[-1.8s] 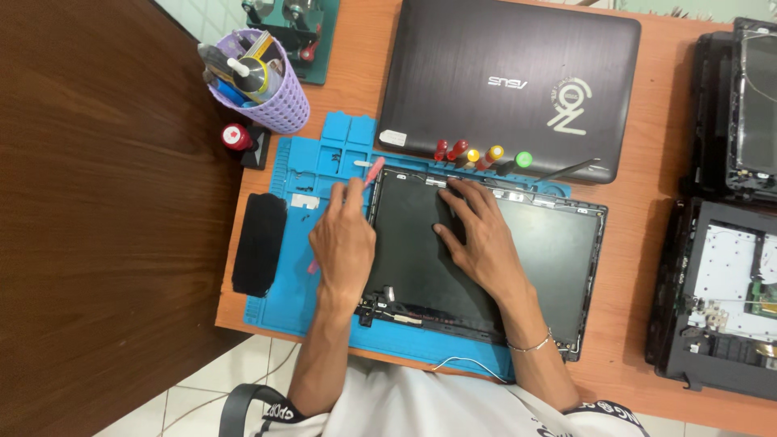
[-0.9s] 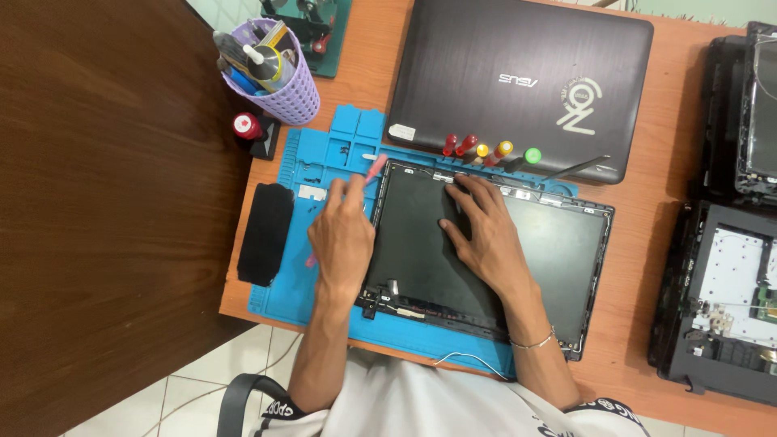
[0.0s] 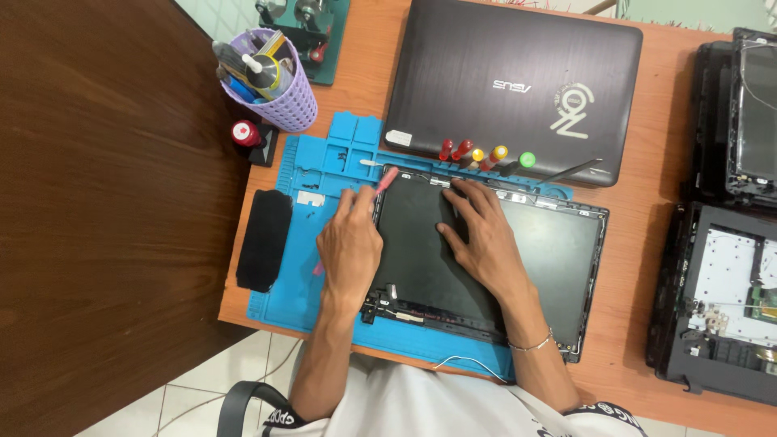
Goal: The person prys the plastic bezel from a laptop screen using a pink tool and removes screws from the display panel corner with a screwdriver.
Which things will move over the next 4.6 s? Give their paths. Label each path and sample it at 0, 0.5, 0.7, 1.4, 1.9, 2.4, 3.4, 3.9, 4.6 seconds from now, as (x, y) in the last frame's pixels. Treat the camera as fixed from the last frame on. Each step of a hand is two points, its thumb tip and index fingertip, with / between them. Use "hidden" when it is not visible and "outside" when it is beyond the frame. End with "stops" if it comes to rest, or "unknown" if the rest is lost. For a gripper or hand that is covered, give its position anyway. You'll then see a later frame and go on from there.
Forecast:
pink toothbrush: (380, 188) (378, 179) (381, 184) (379, 189) (369, 221) (364, 235) (372, 213) (373, 190) (354, 277)
left hand: (367, 208)/(371, 198) (364, 210)/(368, 187) (365, 209)/(372, 185) (366, 211)/(369, 196) (358, 244)/(359, 233) (354, 257)/(354, 246) (362, 239)/(362, 224) (362, 217)/(364, 199) (343, 301)/(344, 287)

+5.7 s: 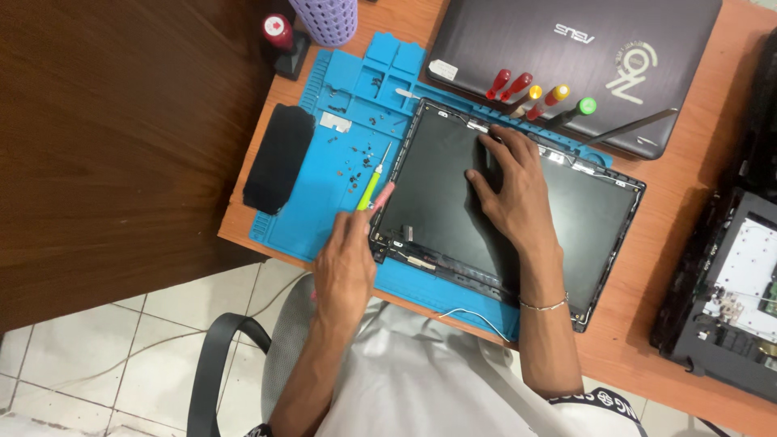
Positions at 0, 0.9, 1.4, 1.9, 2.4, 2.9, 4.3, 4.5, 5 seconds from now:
pink toothbrush: (376, 204) (373, 232) (380, 213) (381, 215) (378, 222) (376, 221) (385, 199) (374, 205) (384, 203)
left hand: (366, 230)/(368, 209) (366, 264)/(364, 241) (374, 241)/(372, 222) (376, 241)/(377, 225) (372, 247)/(372, 231) (369, 251)/(369, 236) (379, 221)/(379, 208) (368, 230)/(367, 220) (378, 227)/(378, 214)

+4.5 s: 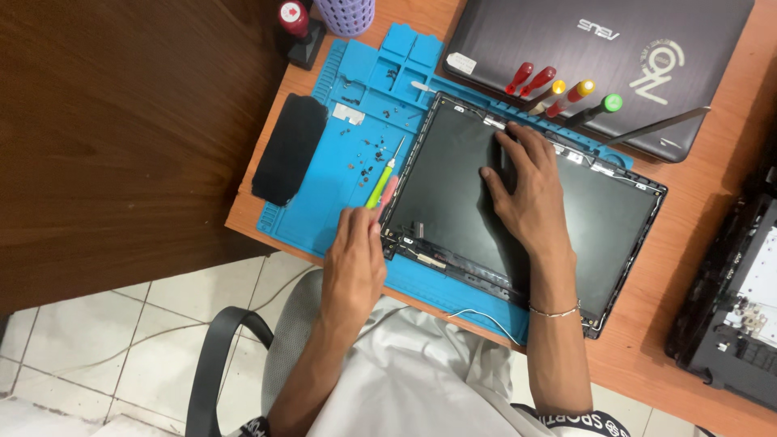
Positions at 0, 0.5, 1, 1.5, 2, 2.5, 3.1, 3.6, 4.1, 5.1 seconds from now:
pink toothbrush: (384, 200) (394, 199) (396, 193) (396, 194) (371, 245) (369, 240) (369, 252) (373, 249) (368, 252) (364, 255)
left hand: (377, 226)/(377, 215) (387, 224)/(387, 211) (390, 217)/(390, 206) (389, 217)/(387, 205) (362, 267)/(363, 260) (361, 264)/(363, 253) (362, 275)/(364, 263) (365, 273)/(367, 261) (358, 273)/(363, 259) (355, 280)/(356, 264)
right hand: (484, 172)/(498, 133) (484, 170)/(500, 131) (482, 169)/(498, 128) (480, 167)/(497, 126) (486, 173)/(501, 134) (487, 173)/(501, 135) (487, 172)/(501, 133) (487, 174)/(498, 137) (434, 220)/(439, 173) (422, 247)/(421, 226)

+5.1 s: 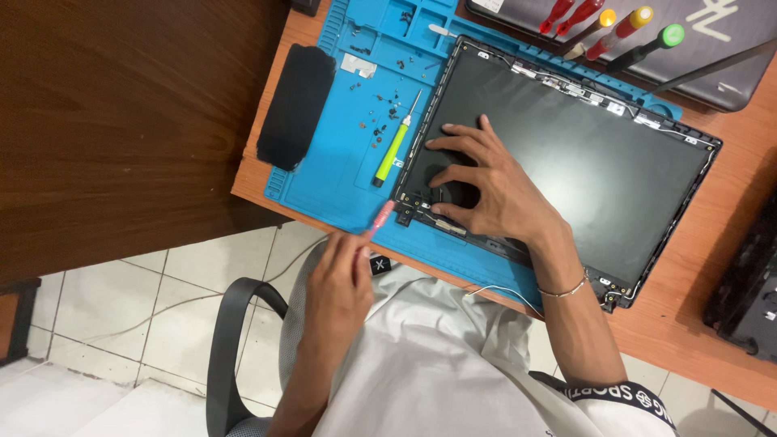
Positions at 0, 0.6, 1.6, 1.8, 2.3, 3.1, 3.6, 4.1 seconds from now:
pink toothbrush: (375, 225) (380, 210) (382, 218) (377, 229) (366, 227) (370, 227) (373, 224) (383, 215)

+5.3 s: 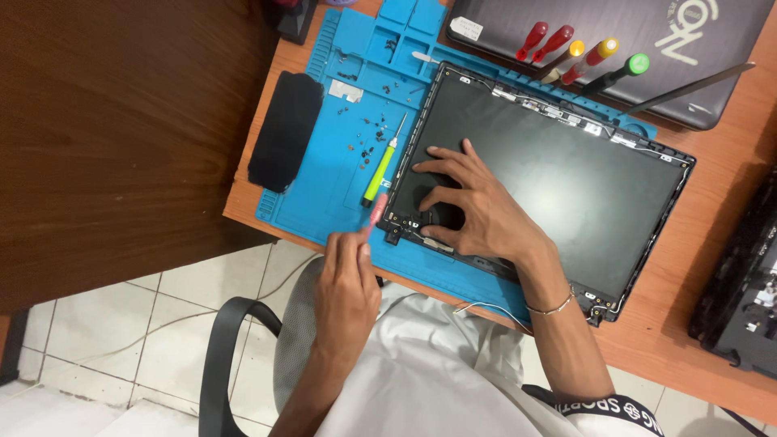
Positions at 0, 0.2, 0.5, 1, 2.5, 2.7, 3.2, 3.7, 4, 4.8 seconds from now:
pink toothbrush: (371, 221) (377, 219) (376, 213) (383, 205) (377, 227) (369, 224) (379, 235) (379, 219) (369, 207) (365, 237)
left hand: (366, 248)/(366, 236) (370, 243)/(371, 236) (369, 236)/(372, 219) (375, 230)/(379, 214) (366, 249)/(370, 238) (362, 248)/(364, 239) (368, 259)/(371, 250) (372, 243)/(373, 234) (363, 236)/(364, 222) (360, 264)/(360, 251)

